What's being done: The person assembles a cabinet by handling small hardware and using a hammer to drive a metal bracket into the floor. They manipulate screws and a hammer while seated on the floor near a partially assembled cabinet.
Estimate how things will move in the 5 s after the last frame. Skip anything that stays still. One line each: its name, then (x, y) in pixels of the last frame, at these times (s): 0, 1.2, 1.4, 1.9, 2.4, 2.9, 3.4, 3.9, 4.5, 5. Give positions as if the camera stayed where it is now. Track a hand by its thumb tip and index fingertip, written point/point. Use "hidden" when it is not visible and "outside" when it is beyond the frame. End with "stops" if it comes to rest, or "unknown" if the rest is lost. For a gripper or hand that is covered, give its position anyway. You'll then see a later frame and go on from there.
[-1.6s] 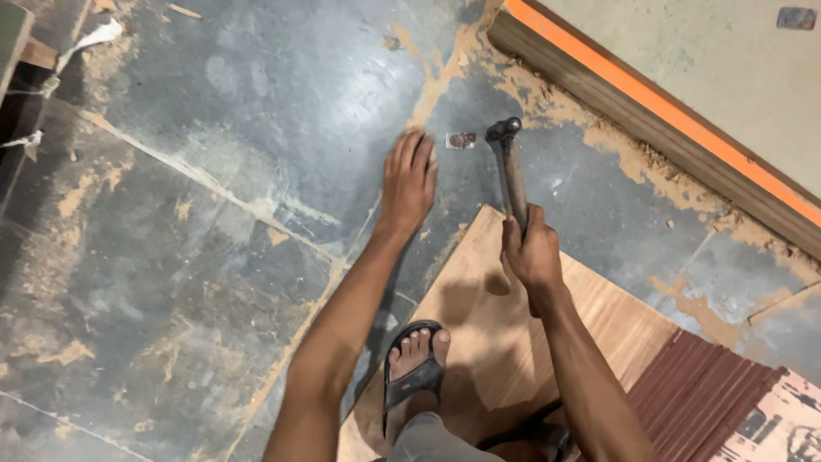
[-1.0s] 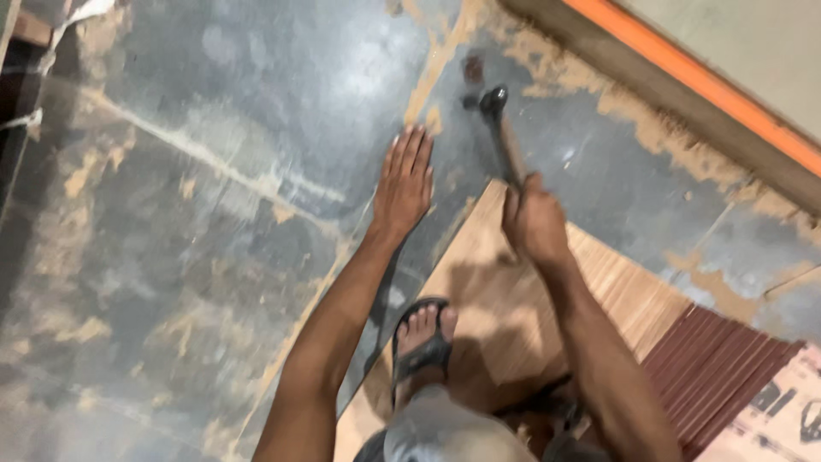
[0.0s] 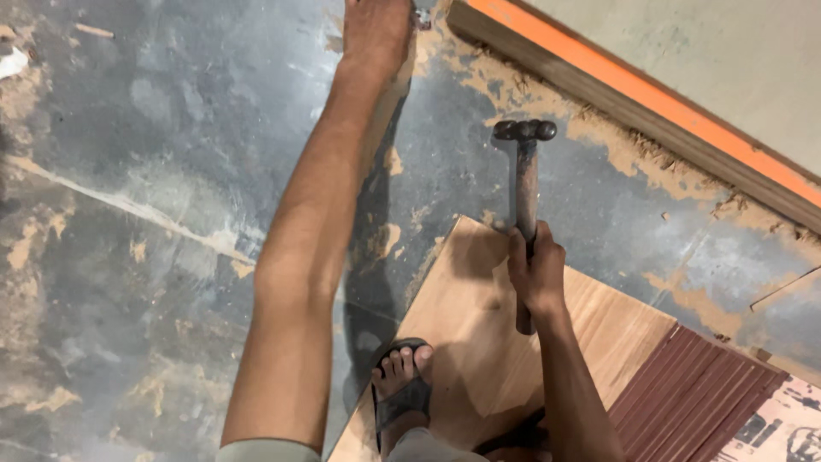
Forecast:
ball-peen hammer with wooden handle: (526, 205) (514, 197) (517, 205) (514, 178) (504, 188) (522, 181) (556, 147) (530, 205) (388, 192) (527, 189)
right hand: (515, 232)/(520, 239) (506, 227)/(516, 226) (501, 230)/(517, 221) (506, 214)/(520, 212) (501, 214)/(516, 215) (522, 212)/(536, 212) (539, 192)/(552, 191) (513, 240)/(520, 250) (403, 228)/(419, 227) (506, 193)/(512, 207)

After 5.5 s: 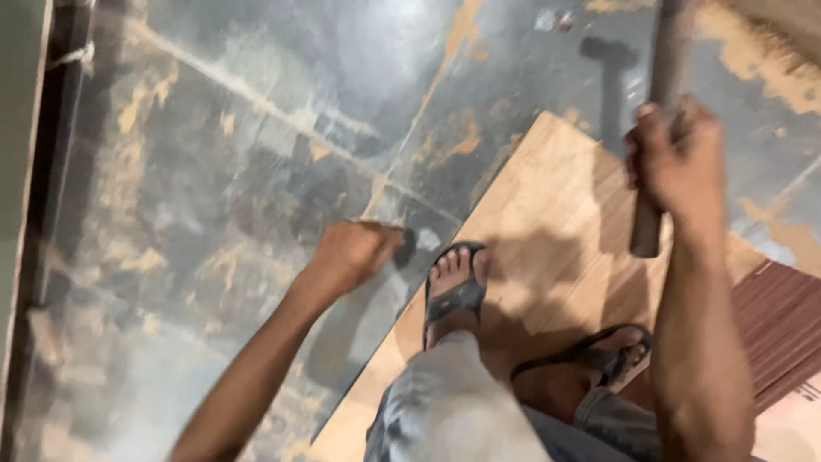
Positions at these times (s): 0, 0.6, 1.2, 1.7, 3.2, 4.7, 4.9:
ball-peen hammer with wooden handle: (665, 83) (614, 63) (627, 44) (606, 64) (622, 31) (603, 66) (605, 52)
left hand: (407, 235)/(394, 235) (501, 97)/(518, 63) (496, 92)/(510, 59) (509, 61)/(517, 28) (524, 79)/(524, 35) (526, 49)/(532, 2) (511, 67)/(515, 22)
right hand: (639, 101)/(641, 117) (587, 112)/(632, 63) (599, 98)/(644, 43) (591, 99)/(628, 41) (596, 83)/(641, 23) (587, 102)/(627, 46) (584, 99)/(628, 43)

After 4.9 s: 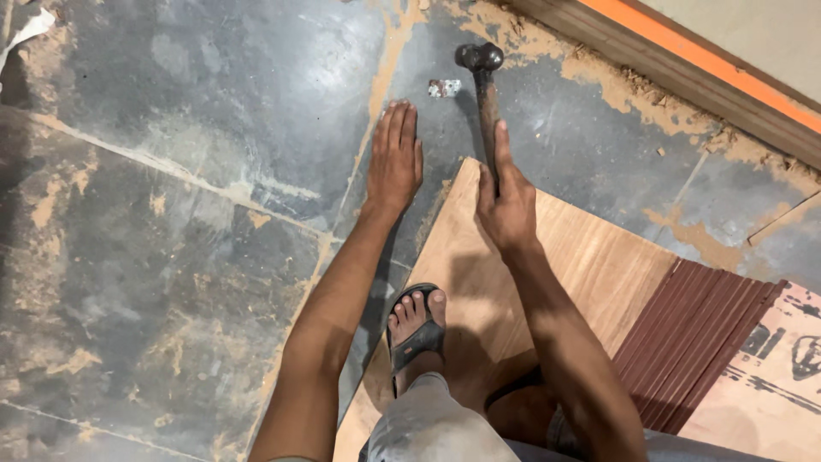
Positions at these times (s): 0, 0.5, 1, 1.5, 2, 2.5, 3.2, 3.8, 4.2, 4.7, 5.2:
ball-peen hammer with wooden handle: (489, 128) (468, 137) (461, 133) (460, 119) (488, 108) (483, 162) (494, 151) (469, 143) (500, 151) (501, 142) (499, 132)
small rusty metal bracket: (444, 87) (444, 87) (444, 87) (444, 87) (444, 87) (428, 97) (432, 99) (432, 93) (433, 99) (427, 99) (436, 114)
left hand: (417, 142)/(410, 106) (416, 141)/(407, 106) (415, 140)/(407, 105) (415, 139)/(409, 104) (413, 138)/(405, 103) (409, 118)/(425, 81) (438, 142)/(419, 106) (436, 152)/(411, 110) (430, 121)/(421, 90) (426, 118)/(420, 99) (425, 129)/(429, 114)
right hand: (483, 167)/(504, 120) (474, 168)/(482, 120) (468, 169)/(471, 119) (469, 153)/(480, 102) (484, 154)/(502, 105) (481, 189)/(496, 141) (489, 181)/(508, 132) (476, 169)/(485, 120) (487, 166)/(492, 168) (491, 161)/(508, 135) (479, 161)/(491, 136)

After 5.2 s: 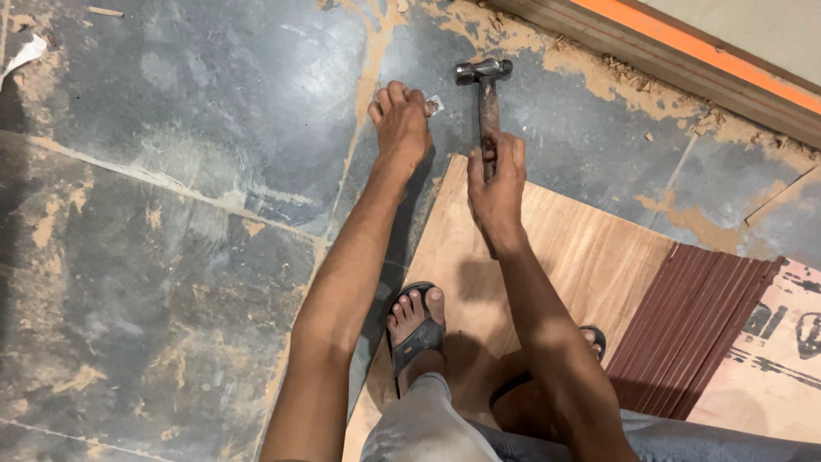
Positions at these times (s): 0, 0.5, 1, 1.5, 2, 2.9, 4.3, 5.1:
ball-peen hammer with wooden handle: (489, 128) (489, 128) (489, 128) (489, 128) (511, 129) (481, 136) (509, 163) (509, 163)
small rusty metal bracket: (431, 105) (435, 112) (460, 149) (464, 132) (430, 87) (419, 87) (456, 136) (453, 147)
left hand: (420, 120)/(423, 105) (421, 119)/(418, 104) (444, 143)/(443, 131) (450, 138)/(444, 127) (416, 114)/(405, 86) (408, 122)/(404, 91) (445, 144)/(439, 126) (444, 150)/(437, 150)
right hand: (474, 152)/(486, 127) (469, 156)/(481, 130) (471, 147)/(478, 123) (480, 139)/(484, 124) (499, 140)/(507, 113) (480, 151)/(499, 106) (466, 141)/(467, 135) (464, 149)/(467, 144)

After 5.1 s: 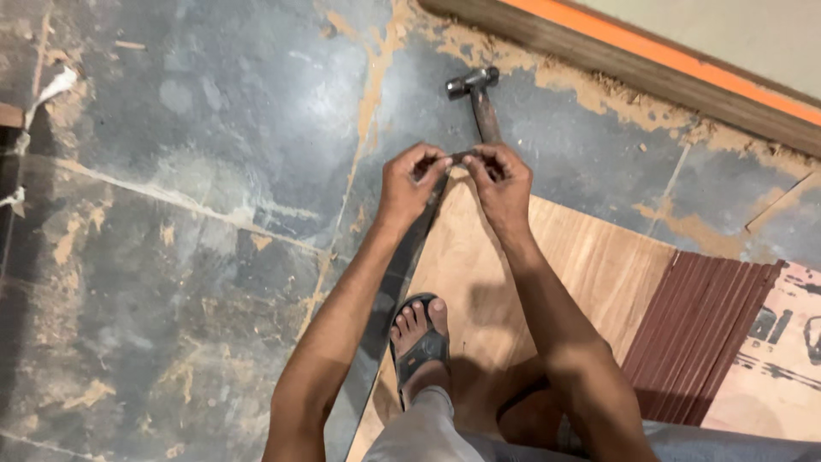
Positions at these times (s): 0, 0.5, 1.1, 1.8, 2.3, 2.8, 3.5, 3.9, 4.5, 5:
small rusty metal bracket: (458, 157) (463, 147) (487, 72) (510, 38) (502, 45) (507, 65) (522, 52) (518, 59) (511, 56) (509, 45)
left hand: (449, 160)/(442, 160) (449, 151)/(446, 158) (482, 80)/(476, 88) (512, 16)/(507, 33) (498, 49)/(488, 60) (489, 51)/(491, 72) (503, 63)/(516, 46) (501, 65)/(510, 49) (497, 65)/(496, 66) (492, 49)/(489, 48)
right hand: (469, 158)/(471, 153) (473, 148)/(471, 138) (499, 75)/(494, 69) (534, 24)/(529, 33) (510, 57)/(518, 22) (504, 93)/(522, 31) (520, 82)/(523, 26) (520, 74)/(516, 38) (503, 84)/(514, 45) (511, 56)/(513, 48)

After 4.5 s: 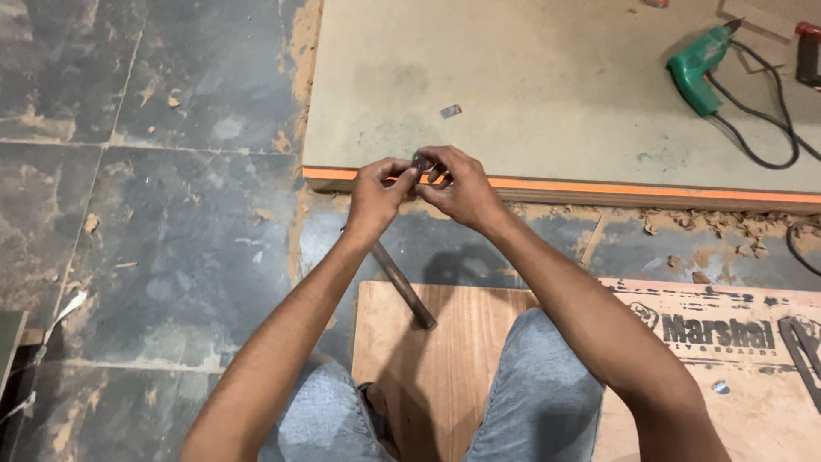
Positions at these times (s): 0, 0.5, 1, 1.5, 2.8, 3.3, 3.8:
small rusty metal bracket: (422, 164) (422, 155) (419, 144) (408, 147) (461, 140) (466, 199) (483, 140)
left hand: (415, 171)/(418, 170) (411, 160)/(410, 159) (408, 146)/(413, 153) (403, 132)/(404, 148) (422, 190)/(429, 183) (430, 270)/(427, 264) (410, 286)/(392, 289)
right hand: (424, 184)/(423, 155) (427, 161)/(427, 155) (427, 149)/(423, 136) (416, 158)/(412, 164) (470, 156)/(470, 161) (468, 204)/(463, 207) (466, 221)/(461, 223)

